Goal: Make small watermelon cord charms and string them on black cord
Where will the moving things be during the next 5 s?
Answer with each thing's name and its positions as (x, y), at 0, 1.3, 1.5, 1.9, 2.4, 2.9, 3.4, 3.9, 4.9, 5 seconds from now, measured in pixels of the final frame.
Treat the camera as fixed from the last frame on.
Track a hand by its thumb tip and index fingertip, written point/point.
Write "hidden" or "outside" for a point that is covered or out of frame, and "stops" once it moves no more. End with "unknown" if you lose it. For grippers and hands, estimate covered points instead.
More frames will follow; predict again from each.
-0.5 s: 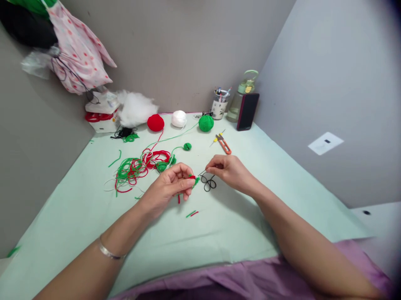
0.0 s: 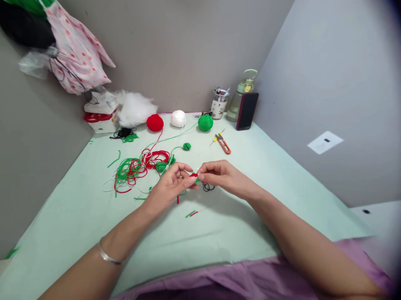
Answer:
small crocheted watermelon charm: (195, 177) (188, 169) (188, 169) (189, 169) (189, 170) (189, 170) (189, 171) (190, 171) (193, 173) (193, 173)
left hand: (197, 179)/(193, 172) (187, 169)/(186, 172) stops
right hand: (199, 177)/(200, 183) (203, 171)/(201, 175) (204, 172)/(202, 177) (203, 173)/(201, 179) (204, 172)/(203, 178) (204, 172)/(203, 178) (204, 172)/(202, 177) (204, 172)/(202, 177) (200, 173)/(202, 178) (201, 173)/(203, 177)

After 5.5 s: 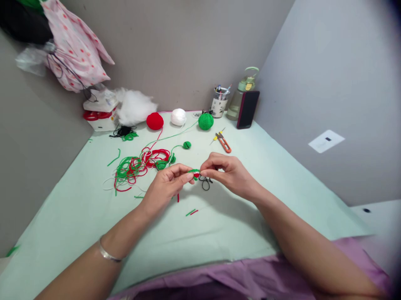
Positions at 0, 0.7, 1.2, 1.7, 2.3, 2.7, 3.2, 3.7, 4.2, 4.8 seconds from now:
small crocheted watermelon charm: (195, 173) (191, 180) (190, 180) (190, 177) (186, 180) (191, 174) (192, 173) (191, 169) (191, 169) (194, 176)
black cord threaded on a needle: (206, 182) (203, 187) (205, 185) (200, 191) (260, 152) (247, 160) (197, 181) (204, 174) (200, 180) (198, 185)
left hand: (193, 174)/(194, 175) (196, 180)/(192, 181) (194, 183)/(189, 183) (193, 181)/(187, 182) (188, 182)/(184, 180) (192, 174)/(188, 175) (194, 175)/(190, 173) (191, 170)/(185, 169) (191, 170)/(184, 170) (195, 179)/(191, 180)
right hand: (202, 171)/(201, 176) (197, 177)/(194, 180) (196, 181)/(193, 185) (199, 182)/(197, 189) (367, 108)/(382, 107) (297, 116)/(301, 118) (197, 174)/(196, 173) (205, 167)/(205, 172) (204, 175)/(203, 181) (202, 178)/(200, 184)

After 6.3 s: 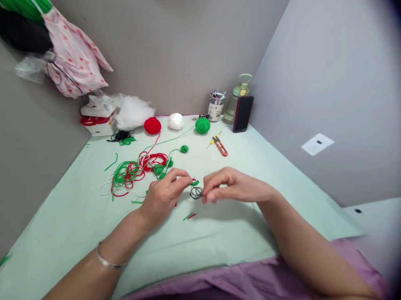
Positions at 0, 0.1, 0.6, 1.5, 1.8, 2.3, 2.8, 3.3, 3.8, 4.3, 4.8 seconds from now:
small crocheted watermelon charm: (195, 182) (195, 181) (200, 188) (196, 185) (193, 179) (194, 175) (191, 174) (192, 175) (193, 174) (195, 177) (195, 177)
black cord threaded on a needle: (196, 193) (198, 196) (200, 201) (241, 164) (219, 172) (209, 185) (206, 181) (202, 184) (207, 184) stops
left hand: (184, 183)/(193, 183) (185, 183)/(193, 183) (196, 188)/(196, 188) (194, 185)/(190, 185) (190, 178)/(185, 177) (192, 178)/(190, 177) (188, 175)/(185, 176) (189, 175)/(186, 177) (190, 175)/(187, 176) (191, 178)/(190, 180) (192, 177)/(192, 180)
right hand: (206, 196)/(205, 202) (205, 196)/(208, 204) (206, 160)/(208, 164) (262, 132)/(256, 130) (219, 154)/(213, 155) (197, 173)/(196, 177) (205, 169)/(203, 171) (202, 177)/(201, 179) (201, 176)/(204, 178) (200, 178)/(203, 178) (198, 179)/(205, 178)

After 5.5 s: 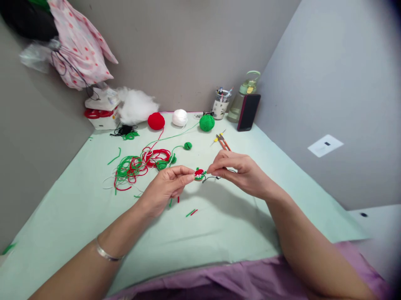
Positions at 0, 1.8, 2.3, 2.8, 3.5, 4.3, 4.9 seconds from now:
small crocheted watermelon charm: (199, 174) (187, 168) (193, 167) (193, 167) (197, 171) (194, 172) (194, 176)
black cord threaded on a needle: (211, 178) hidden (210, 192) (209, 192) (208, 191) (205, 190) (203, 191)
left hand: (198, 176)/(196, 178) (186, 171)/(181, 172) (191, 170)/(187, 170) (192, 172)/(186, 170) (188, 177)/(192, 174) (192, 171)/(189, 176) (195, 175)/(191, 182)

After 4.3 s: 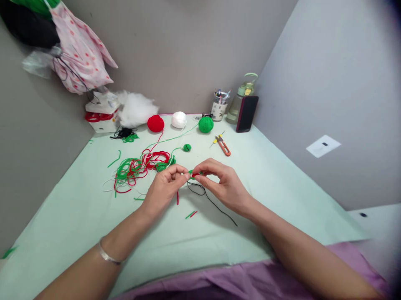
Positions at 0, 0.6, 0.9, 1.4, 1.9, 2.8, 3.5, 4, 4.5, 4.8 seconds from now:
left hand: (190, 173)/(188, 178) (194, 177)/(190, 184) (192, 180)/(186, 184) (186, 178)/(181, 181) (184, 177)/(179, 180) (191, 177)/(186, 183) (190, 177)/(191, 180) (186, 176)/(184, 176) stops
right hand: (196, 176)/(194, 177) (201, 177)/(196, 182) (202, 178)/(195, 180) (231, 164)/(227, 172) unknown

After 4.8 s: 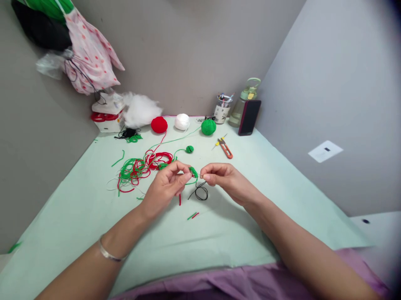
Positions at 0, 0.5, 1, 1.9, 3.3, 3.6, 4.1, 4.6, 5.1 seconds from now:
left hand: (192, 174)/(188, 178) (194, 177)/(189, 178) (193, 176)/(189, 173) (191, 171)/(189, 169) (194, 174)/(190, 173) (196, 174)/(191, 173) (197, 176)/(192, 176) stops
right hand: (203, 178)/(203, 179) (203, 178)/(202, 179) (207, 173)/(205, 177) (207, 175)/(207, 182) (210, 174)/(206, 178) (209, 176)/(206, 181) (206, 176)/(207, 179) (212, 173)/(202, 176) (212, 174)/(203, 178)

